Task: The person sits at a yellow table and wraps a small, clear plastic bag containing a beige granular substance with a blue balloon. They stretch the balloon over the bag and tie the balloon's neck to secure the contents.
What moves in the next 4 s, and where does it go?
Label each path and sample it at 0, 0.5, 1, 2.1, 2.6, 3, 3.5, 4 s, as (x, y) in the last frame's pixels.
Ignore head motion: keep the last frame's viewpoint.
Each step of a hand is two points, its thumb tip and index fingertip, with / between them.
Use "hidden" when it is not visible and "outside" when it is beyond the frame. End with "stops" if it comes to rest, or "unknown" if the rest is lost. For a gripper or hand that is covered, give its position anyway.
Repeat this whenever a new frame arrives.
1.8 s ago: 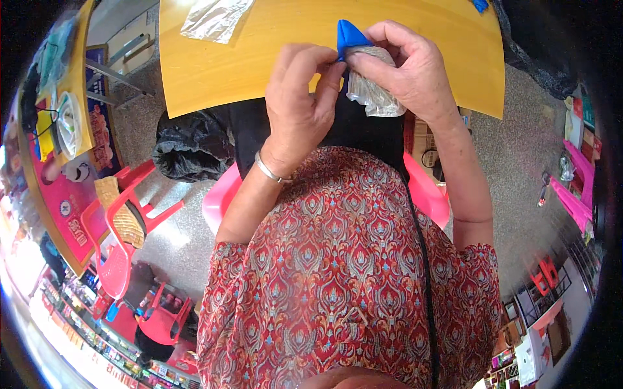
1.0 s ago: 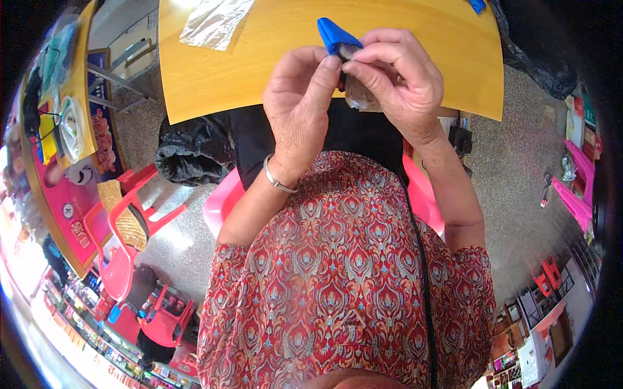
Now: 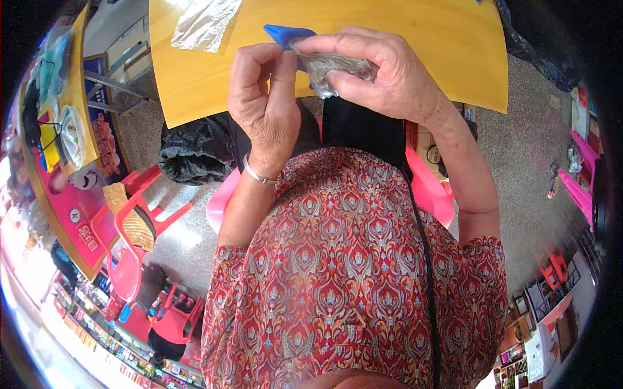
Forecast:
blue balloon-like pouch: (289, 39) (290, 41) (284, 55) (305, 68) (310, 58) (331, 48) (331, 50) (336, 54)
small clear bag of beige granules: (333, 71) (330, 71) (329, 76) (334, 89) (346, 86) (360, 68) (361, 63) (359, 57)
left hand: (287, 54)/(284, 51) (299, 65)/(293, 63) (262, 54)/(274, 35) (293, 58)/(311, 36) (317, 69)/(326, 42) (333, 81)/(320, 68) (345, 90)/(345, 89) (324, 53)/(332, 38)
right hand: (340, 72)/(305, 48) (334, 76)/(306, 51) (332, 79)/(297, 50) (329, 85)/(307, 55) (331, 76)/(317, 52) (344, 49)/(336, 31) (339, 53)/(340, 40) (345, 44)/(342, 25)

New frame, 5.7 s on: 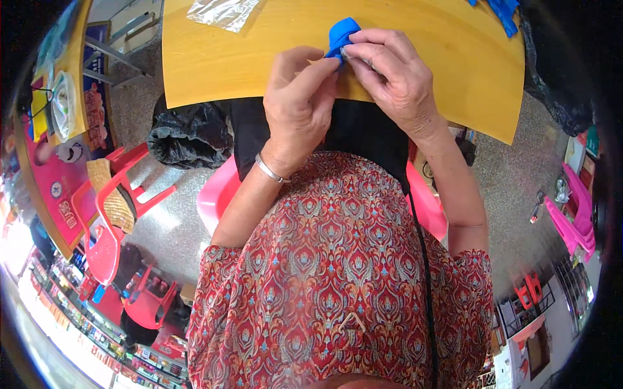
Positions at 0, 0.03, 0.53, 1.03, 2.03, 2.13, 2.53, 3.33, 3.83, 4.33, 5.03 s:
blue balloon-like pouch: (340, 43) (338, 42) (323, 57) (320, 70) (289, 85) (293, 85) (311, 75) (322, 71) (334, 79) (332, 100) (332, 98)
small clear bag of beige granules: (362, 61) (360, 61) (350, 51) (355, 66) (336, 107) (342, 109) (357, 92) (363, 90) (382, 93) (369, 98) (367, 93)
left hand: (330, 71)/(335, 60) (330, 73)/(337, 62) (311, 74)/(310, 55) (316, 60)/(322, 45) (250, 69)/(297, 25) (259, 72)/(300, 25) (278, 70)/(298, 30) (313, 74)/(309, 68) (329, 99)/(324, 98) (315, 72)/(316, 54) (327, 71)/(325, 58)
right hand: (357, 60)/(354, 47) (355, 59)/(353, 46) (337, 64)/(335, 52) (338, 80)/(331, 49) (326, 121)/(331, 100) (324, 117)/(333, 95) (332, 99)/(341, 83) (342, 82)/(336, 60) (355, 103)/(346, 81) (348, 98)/(344, 74) (344, 94)/(351, 74)

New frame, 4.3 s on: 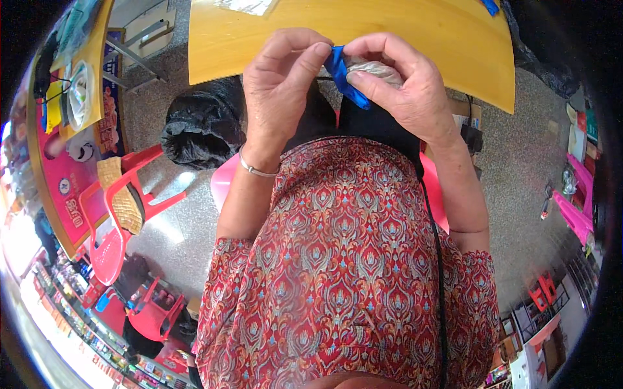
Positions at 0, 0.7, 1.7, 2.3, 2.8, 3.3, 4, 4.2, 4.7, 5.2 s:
blue balloon-like pouch: (342, 77) (342, 76) (334, 53) (326, 70) (324, 62) (323, 71) (320, 77) (321, 79) (315, 48) (283, 57)
small clear bag of beige granules: (375, 74) (372, 72) (363, 74) (365, 85) (357, 56) (347, 56) (344, 62) (345, 64) (352, 58) (331, 63)
left hand: (325, 52)/(325, 37) (336, 50)/(333, 41) (335, 70)/(338, 62) (338, 93)/(317, 59) (304, 67)/(318, 46) (319, 70)/(314, 57) (306, 63)/(302, 59) (306, 65)/(302, 62) (309, 82)/(271, 58) (269, 62)/(282, 43)
right hand: (356, 76)/(351, 54) (352, 74)/(357, 57) (354, 76)/(355, 37) (361, 100)/(349, 69) (361, 55)/(353, 30) (342, 69)/(327, 36) (343, 77)/(333, 61) (344, 82)/(332, 65) (341, 73)/(334, 52) (323, 72)/(318, 45)

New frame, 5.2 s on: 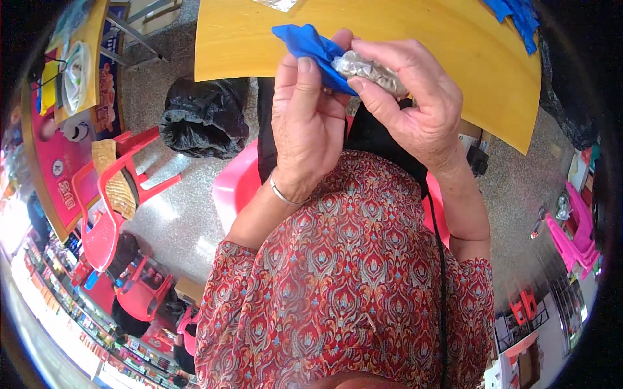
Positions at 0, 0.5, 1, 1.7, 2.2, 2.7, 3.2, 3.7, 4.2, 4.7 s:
blue balloon-like pouch: (317, 55) (321, 57) (339, 46) (341, 61) (344, 58) (349, 49) (350, 52) (363, 48) (352, 54) (357, 38)
small clear bag of beige granules: (371, 73) (374, 73) (388, 76) (381, 76) (386, 76) (387, 75) (386, 74) (389, 73) (402, 57) (386, 70)
left hand: (300, 59)/(316, 39) (304, 60)/(316, 37) (319, 54)/(332, 36) (326, 59)/(335, 39) (343, 70)/(324, 57) (354, 80)/(345, 72) (347, 75)/(340, 67) (357, 71)/(348, 62) (339, 63)/(337, 63) (356, 61)/(353, 58)
right hand: (359, 80)/(362, 52) (364, 85)/(357, 65) (370, 78)/(367, 63) (361, 79)/(357, 67) (370, 71)/(363, 65) (371, 66)/(365, 62) (374, 64)/(367, 59) (384, 60)/(371, 57) (398, 45)/(387, 36) (370, 68)/(381, 39)

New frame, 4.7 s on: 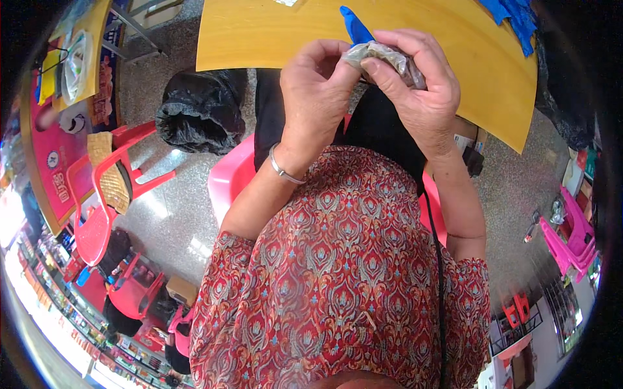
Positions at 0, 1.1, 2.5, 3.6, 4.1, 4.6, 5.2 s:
blue balloon-like pouch: (358, 33) (355, 40) (385, 54) (361, 58) (350, 58) (354, 93) (338, 51)
small clear bag of beige granules: (386, 64) (400, 64) (412, 86) (407, 88) (422, 68) (408, 93) (404, 84)
left hand: (357, 56)/(354, 53) (359, 60)/(358, 60) (369, 63)/(359, 19) (340, 32)/(351, 32) (336, 34)/(367, 41) (358, 52)/(382, 63) (310, 43)/(332, 33)
right hand: (370, 62)/(382, 35) (386, 63)/(386, 43) (395, 70)/(394, 61) (387, 72)/(392, 65) (412, 62)/(406, 38) (392, 85)/(390, 75) (389, 70)/(388, 55)

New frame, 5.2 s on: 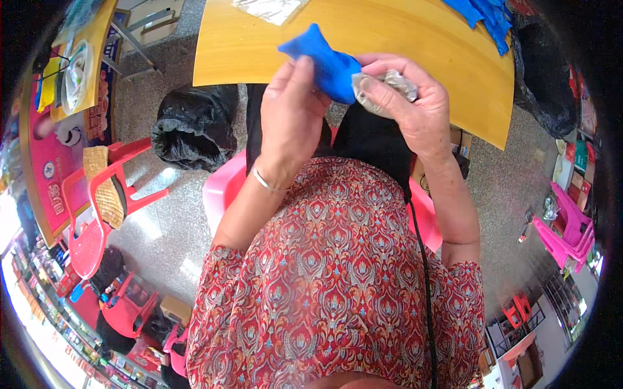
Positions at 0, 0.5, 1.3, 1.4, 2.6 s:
blue balloon-like pouch: (324, 65) (334, 77) (303, 66) (314, 64) (346, 73)
small clear bag of beige granules: (385, 92) (384, 97) (393, 102) (390, 105) (384, 98)
left hand: (299, 58)/(318, 49) (311, 63)/(336, 59) (313, 64)/(313, 50) (319, 68)/(319, 54) (340, 85)/(328, 74)
right hand: (370, 80)/(370, 67) (363, 91)/(362, 77) (376, 92)/(369, 75) (377, 91)/(366, 77) (356, 93)/(356, 87)

